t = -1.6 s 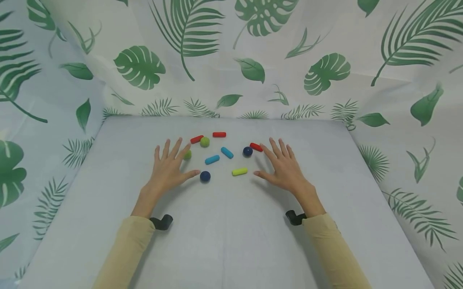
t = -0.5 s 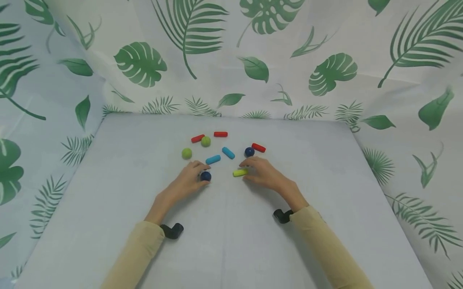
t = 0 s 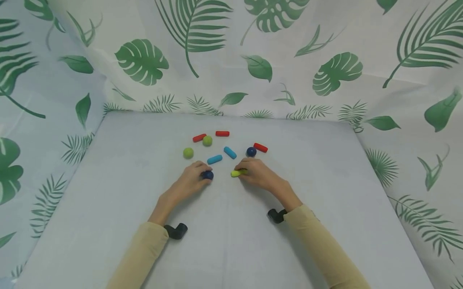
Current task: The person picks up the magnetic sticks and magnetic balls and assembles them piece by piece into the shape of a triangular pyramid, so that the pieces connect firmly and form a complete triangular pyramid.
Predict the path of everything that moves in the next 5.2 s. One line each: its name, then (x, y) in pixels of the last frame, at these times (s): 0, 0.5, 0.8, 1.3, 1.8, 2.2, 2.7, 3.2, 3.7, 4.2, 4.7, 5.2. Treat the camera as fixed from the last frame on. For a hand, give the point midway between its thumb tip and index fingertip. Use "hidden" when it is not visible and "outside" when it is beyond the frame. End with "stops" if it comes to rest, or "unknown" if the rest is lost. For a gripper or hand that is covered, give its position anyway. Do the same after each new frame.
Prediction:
yellow magnetic stick: (238, 173) (227, 172) (222, 173) stops
dark blue magnetic ball: (251, 152) (251, 152) (251, 152) (251, 152) (251, 152) (251, 151) (251, 152) (251, 154) (250, 161) (245, 168) (236, 173) (234, 176)
right hand: (244, 174) (234, 173) (229, 174) (232, 172) (248, 160) (260, 151) (260, 150) (257, 154) (256, 162) (251, 169) (242, 174) (240, 178)

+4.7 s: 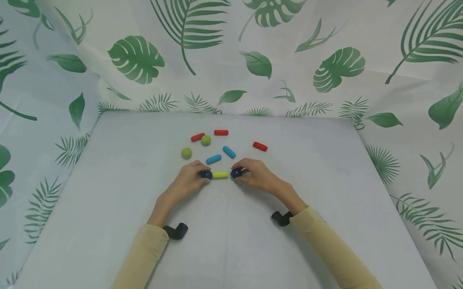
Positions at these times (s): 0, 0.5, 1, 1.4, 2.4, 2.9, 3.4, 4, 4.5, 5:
yellow magnetic stick: (221, 174) (220, 176) (218, 180) (215, 183) stops
dark blue magnetic ball: (236, 173) (234, 176) (230, 186) (223, 194) stops
light blue magnetic stick: (229, 152) (229, 152) (229, 152) (229, 152) (229, 152) (229, 151) (229, 151) (231, 158) (225, 166) (220, 169)
right hand: (242, 174) (240, 178) (237, 187) (232, 194) (241, 164) (238, 153) (235, 152) (238, 158) (233, 166) (228, 168)

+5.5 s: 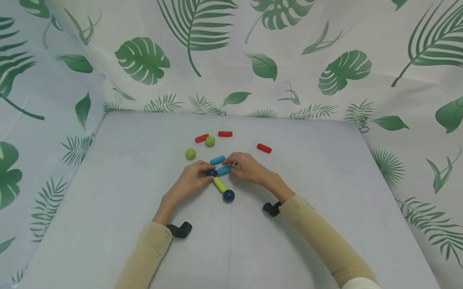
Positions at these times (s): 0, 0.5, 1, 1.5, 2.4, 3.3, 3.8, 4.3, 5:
green magnetic ball: (210, 141) (210, 141) (210, 141) (210, 141) (221, 143) (236, 160) stops
right hand: (234, 166) (233, 156) (229, 149) (222, 140) (225, 144) (241, 160) (240, 162) (252, 155) (269, 146)

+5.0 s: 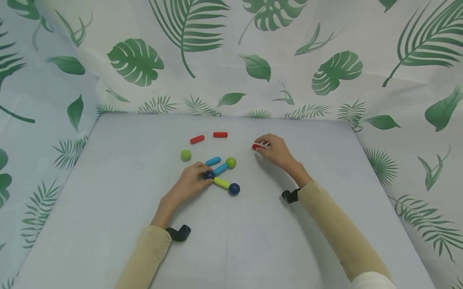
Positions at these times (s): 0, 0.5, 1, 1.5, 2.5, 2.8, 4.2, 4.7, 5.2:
dark blue magnetic ball: (210, 175) (210, 175) (210, 175) (210, 175) (213, 175) (213, 175) (219, 170) stops
yellow magnetic stick: (222, 183) (222, 183) (222, 183) (222, 183) (222, 183) (222, 183) (232, 172) stops
dark blue magnetic ball: (234, 189) (234, 189) (234, 189) (234, 189) (234, 189) (234, 189) (257, 175) (257, 173) (260, 172)
light blue magnetic stick: (221, 169) (221, 169) (221, 169) (221, 169) (221, 169) (221, 169) (226, 161) stops
green magnetic ball: (231, 162) (231, 162) (231, 162) (231, 162) (231, 162) (231, 162) (232, 152) stops
red magnetic stick: (259, 147) (258, 148) (253, 157) (249, 165) (238, 168) (238, 167) (238, 162) stops
left hand: (221, 176) (220, 175) (220, 175) (221, 176) (223, 176) (223, 176) (227, 169) (223, 159) (225, 156)
right hand: (264, 146) (265, 149) (261, 158) (257, 167) (247, 170) stops

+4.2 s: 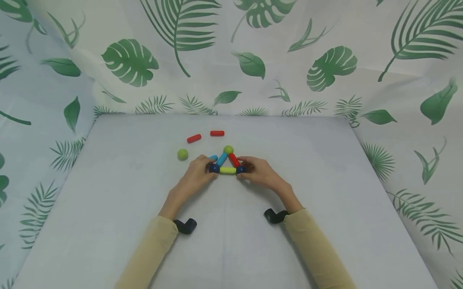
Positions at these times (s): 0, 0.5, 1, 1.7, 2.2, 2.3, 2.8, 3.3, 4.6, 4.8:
light blue magnetic stick: (213, 157) (211, 159) (212, 154) (223, 147) stops
red magnetic stick: (194, 138) (194, 138) (194, 138) (194, 138) (194, 138) (194, 138) (196, 138) (199, 137) (214, 148) (219, 152)
left hand: (224, 167) (219, 158) (221, 154) (232, 148) (231, 148) (228, 147) (207, 138) (207, 136) (224, 150) (228, 153)

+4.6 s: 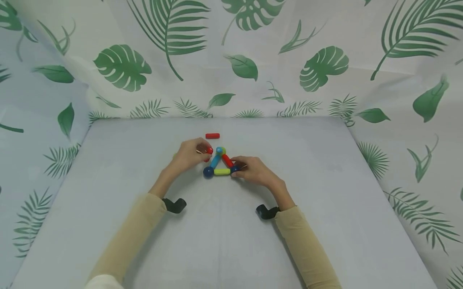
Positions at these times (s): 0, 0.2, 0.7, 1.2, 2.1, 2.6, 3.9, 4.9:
red magnetic stick: (209, 150) (213, 154) (222, 159) (228, 161) stops
red magnetic stick: (213, 136) (213, 136) (213, 136) (213, 136) (213, 136) (213, 136) (216, 141) (214, 159)
left hand: (218, 152) (222, 155) (229, 158) (235, 161) (226, 152) (216, 135) (223, 142) (223, 159)

